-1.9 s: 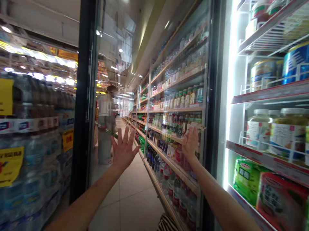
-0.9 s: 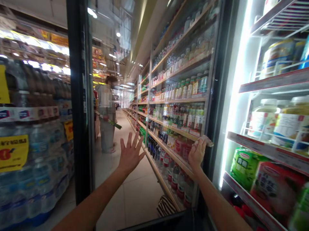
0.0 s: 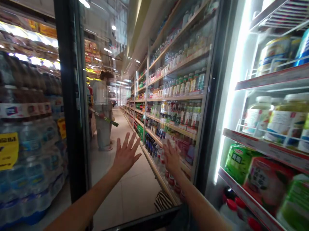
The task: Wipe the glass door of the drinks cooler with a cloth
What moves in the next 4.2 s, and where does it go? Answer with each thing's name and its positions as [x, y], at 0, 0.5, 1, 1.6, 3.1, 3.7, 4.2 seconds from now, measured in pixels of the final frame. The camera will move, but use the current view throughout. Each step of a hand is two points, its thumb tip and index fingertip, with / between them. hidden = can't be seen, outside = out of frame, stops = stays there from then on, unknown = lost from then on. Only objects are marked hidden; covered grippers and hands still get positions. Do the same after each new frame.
small pale patterned cloth: [168, 145] [169, 141] [182, 121] [201, 100] [186, 110] [185, 117] [184, 115]
left hand: [142, 152]/[141, 139] [142, 152]/[140, 139] [136, 129]/[132, 116] [133, 118]/[128, 103] [134, 119]/[127, 104] unknown
right hand: [166, 154]/[163, 144] [166, 150]/[163, 140] [177, 129]/[179, 119] [192, 105]/[198, 97] [184, 114]/[183, 103] [182, 120]/[183, 111] [182, 118]/[184, 109]

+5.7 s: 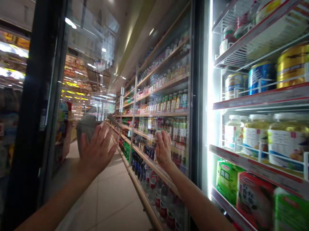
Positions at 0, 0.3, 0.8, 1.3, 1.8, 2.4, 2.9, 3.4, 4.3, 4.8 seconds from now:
small pale patterned cloth: [160, 136] [152, 143] [153, 146] [155, 155] [125, 222] outside outside [119, 230] [144, 220] [162, 204]
left hand: [115, 144]/[113, 129] [116, 143]/[114, 128] [119, 154]/[119, 139] [120, 169]/[124, 156] [125, 211]/[123, 210] outside outside/[74, 224] outside/[101, 216] outside/[128, 216] outside/[133, 212]
right hand: [159, 144]/[158, 133] [152, 152]/[149, 141] [151, 156]/[149, 145] [156, 160]/[154, 149] [135, 219]/[133, 207] outside/[112, 230] outside outside outside/[137, 218] [158, 218]/[153, 200]

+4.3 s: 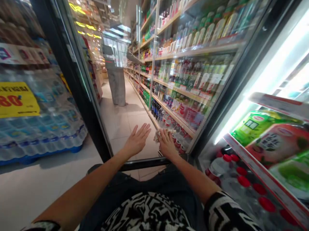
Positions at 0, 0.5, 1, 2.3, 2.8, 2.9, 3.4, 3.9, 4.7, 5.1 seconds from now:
small pale patterned cloth: [161, 135] [175, 130] [177, 132] [196, 124] [190, 119] [191, 118] [187, 107] [181, 104] [160, 116] [149, 126]
left hand: [143, 139]/[151, 130] [147, 137]/[154, 128] [150, 136]/[158, 128] [168, 129]/[175, 122] [165, 125]/[173, 117] [163, 125]/[172, 116] [159, 121]/[168, 113] [152, 121]/[160, 112] [133, 121]/[140, 111] [127, 124]/[133, 114]
right hand: [161, 142]/[156, 133] [171, 136]/[169, 127] [174, 137]/[174, 127] [193, 128]/[199, 118] [185, 123]/[190, 111] [184, 121]/[189, 110] [179, 113]/[183, 101] [174, 112]/[177, 100] [158, 121]/[152, 112] [148, 129]/[140, 123]

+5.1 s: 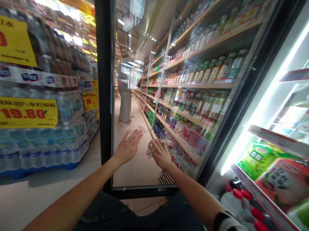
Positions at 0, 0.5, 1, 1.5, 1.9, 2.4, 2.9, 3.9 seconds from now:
small pale patterned cloth: [155, 148] [146, 142] [139, 136] [132, 126] [132, 117] [150, 113] [152, 126] [188, 120]
left hand: [136, 145]/[143, 135] [126, 147]/[134, 136] [120, 147]/[127, 135] [112, 147]/[119, 134] [115, 145]/[119, 130] [123, 128]/[124, 113] [132, 126]/[131, 111] [151, 118]/[151, 105]
right hand: [154, 151]/[147, 145] [144, 147]/[137, 141] [137, 143]/[129, 136] [129, 135]/[121, 129] [129, 125]/[121, 117] [146, 120]/[142, 113] [147, 133]/[142, 124] [183, 125]/[184, 114]

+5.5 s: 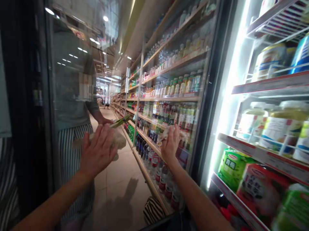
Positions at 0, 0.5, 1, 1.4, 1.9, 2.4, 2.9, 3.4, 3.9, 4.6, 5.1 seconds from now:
small pale patterned cloth: [173, 133] [183, 128] [166, 123] [186, 120] [142, 127] [155, 125] [116, 113] [75, 95] [73, 94] [144, 123] [121, 102]
left hand: [118, 144]/[113, 128] [118, 144]/[113, 129] [118, 144]/[113, 129] [117, 145]/[114, 129] [140, 132]/[144, 121] [154, 137]/[157, 126] [125, 128]/[125, 115] [102, 113]/[91, 94] [88, 107]/[77, 88] [138, 134]/[146, 125] [124, 117]/[128, 104]
right hand: [168, 138]/[172, 126] [178, 132]/[183, 121] [162, 129]/[166, 115] [180, 123]/[190, 112] [140, 137]/[146, 124] [164, 129]/[170, 117] [159, 123]/[164, 111] [161, 118]/[164, 107] stops

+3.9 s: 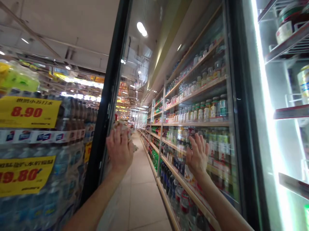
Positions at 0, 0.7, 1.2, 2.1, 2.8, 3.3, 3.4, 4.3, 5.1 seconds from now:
small pale patterned cloth: [123, 132] [172, 153] [152, 134] [161, 142] [157, 147] [166, 152] [168, 155] [165, 164] [172, 159]
left hand: [130, 140]/[126, 127] [167, 166]/[174, 156] [154, 148]/[158, 136] [162, 155]/[167, 144] [159, 161]/[163, 149] [166, 165]/[170, 153] [165, 166]/[171, 156] [163, 173]/[171, 163] [171, 169]/[179, 160]

